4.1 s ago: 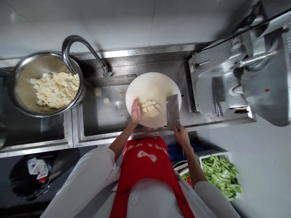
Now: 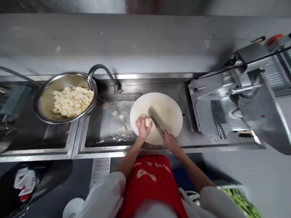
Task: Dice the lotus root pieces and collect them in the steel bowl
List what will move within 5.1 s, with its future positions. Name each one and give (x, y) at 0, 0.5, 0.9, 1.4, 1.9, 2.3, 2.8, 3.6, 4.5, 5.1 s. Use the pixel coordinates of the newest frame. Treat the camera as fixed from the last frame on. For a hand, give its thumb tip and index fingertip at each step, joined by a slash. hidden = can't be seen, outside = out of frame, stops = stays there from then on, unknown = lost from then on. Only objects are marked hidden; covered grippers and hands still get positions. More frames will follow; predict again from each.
steel cleaver with black handle: (156, 120) (153, 126) (148, 122) (151, 128) (148, 123) (151, 121) (159, 122) (147, 122) (152, 119) (147, 119)
large peeled lotus root piece: (148, 122) (144, 122) (144, 122) (142, 118) (140, 114) (144, 124) (150, 135) (146, 132) (147, 128) (146, 128)
left hand: (151, 123)/(147, 119) (149, 125)/(150, 125) (148, 125)/(149, 125) (158, 112)/(161, 105) (146, 115)/(145, 110) (145, 124)/(142, 118) (150, 144)/(152, 142) (146, 139)/(149, 139) (143, 132)/(144, 130) (143, 132)/(144, 130)
right hand: (162, 134)/(163, 135) (162, 145)/(163, 146) (155, 138)/(156, 138) (155, 142)/(156, 137) (154, 140)/(154, 136) (156, 133)/(156, 133) (165, 135)/(166, 135) (153, 137)/(153, 138) (157, 134)/(158, 134) (152, 134)/(154, 135)

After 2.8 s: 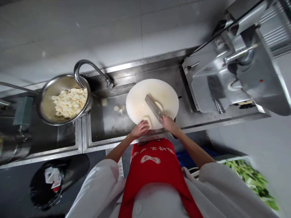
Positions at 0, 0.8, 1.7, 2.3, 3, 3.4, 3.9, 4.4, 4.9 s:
steel cleaver with black handle: (154, 108) (143, 109) (147, 106) (142, 107) (139, 109) (139, 104) (135, 117) (152, 113) (146, 115)
large peeled lotus root piece: (147, 121) (143, 119) (144, 115) (142, 115) (142, 116) (139, 116) (152, 111) (142, 107) (143, 113)
left hand: (149, 130)/(150, 127) (144, 126)/(148, 125) (140, 119)/(141, 118) (140, 119)/(140, 118) (138, 120)/(140, 119) (134, 117)/(136, 116) (158, 107)/(160, 106) (138, 108)/(142, 103) (141, 116)/(143, 114)
right hand: (161, 119)/(163, 119) (149, 123)/(151, 124) (153, 119)/(155, 119) (148, 120)/(151, 121) (145, 121)/(147, 122) (144, 119)/(147, 119) (144, 128)/(145, 127) (158, 124)/(159, 125) (157, 123)/(159, 123)

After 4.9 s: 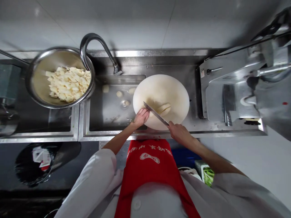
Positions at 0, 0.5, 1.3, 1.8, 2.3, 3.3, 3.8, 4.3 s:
steel cleaver with black handle: (156, 114) (145, 104) (159, 104) (151, 102) (148, 104) (140, 104) (180, 113) (173, 114)
large peeled lotus root piece: (152, 111) (151, 111) (150, 112) (149, 113) (147, 114) (151, 112) (160, 111) (166, 106)
left hand: (150, 114)/(152, 112) (148, 114)/(151, 112) (149, 117)/(147, 110) (145, 116)/(145, 115) (145, 116)/(145, 115) (143, 117)/(145, 116) (154, 118)/(158, 110) (168, 113)/(167, 100)
right hand: (167, 126)/(169, 126) (156, 116)/(155, 116) (165, 120)/(166, 119) (158, 117)/(159, 116) (154, 118)/(155, 117) (146, 118)/(148, 118) (179, 124)/(182, 128) (169, 124)/(171, 127)

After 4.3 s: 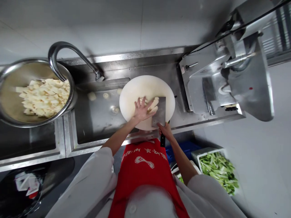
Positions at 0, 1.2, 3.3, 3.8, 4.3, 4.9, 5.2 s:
steel cleaver with black handle: (160, 113) (50, 99) (138, 97) (141, 105) (140, 104) (123, 117) (120, 114)
large peeled lotus root piece: (152, 106) (32, 93) hidden hidden hidden hidden hidden
peeled lotus root chunk: hidden hidden (106, 130) (103, 126) (100, 122) (76, 122) (105, 132)
left hand: (155, 113)/(152, 101) (27, 90)/(21, 89) (84, 116)/(85, 116) unknown
right hand: (158, 123)/(160, 126) (58, 113)/(66, 111) (143, 114)/(146, 111) (143, 123)/(147, 118) (144, 123)/(146, 122) (132, 132)/(135, 129) (130, 130)/(134, 126)

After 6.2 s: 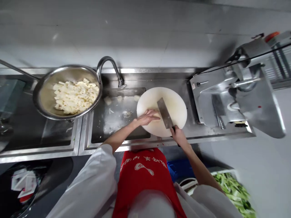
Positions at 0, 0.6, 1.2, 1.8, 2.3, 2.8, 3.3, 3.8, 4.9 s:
steel cleaver with black handle: (165, 114) (163, 120) (155, 106) (162, 114) (183, 111) (178, 115) (171, 107) (178, 114) (162, 108)
peeled lotus root chunk: (154, 114) (156, 116) (157, 115) (165, 112) (166, 109) (171, 109) (166, 112) (171, 111) (163, 111)
left hand: (153, 121)/(160, 119) (157, 118)/(158, 117) (157, 118)/(159, 117) (159, 117)/(160, 117) (169, 119)/(172, 113) (167, 113)/(167, 111) (162, 112)/(163, 112) (164, 120)/(171, 108) (158, 114)/(156, 107)
right hand: (171, 129)/(172, 130) (171, 138)/(175, 139) (162, 121)/(164, 122) (167, 127)/(169, 129) (183, 127)/(185, 129) (181, 129)/(182, 132) (175, 121)/(177, 123) (178, 129)/(179, 132) (165, 123)/(166, 125)

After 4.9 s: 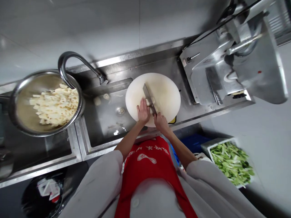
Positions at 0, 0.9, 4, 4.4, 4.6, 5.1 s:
steel cleaver with black handle: (150, 100) (156, 99) (154, 111) (151, 106) (148, 104) (147, 106)
peeled lotus root chunk: hidden hidden hidden (112, 110) (138, 105) (139, 107)
right hand: (156, 116)/(158, 117) (161, 116)/(164, 117) (159, 125)/(159, 126) (155, 116)/(158, 116) (156, 115)/(157, 114) (158, 119)/(160, 119)

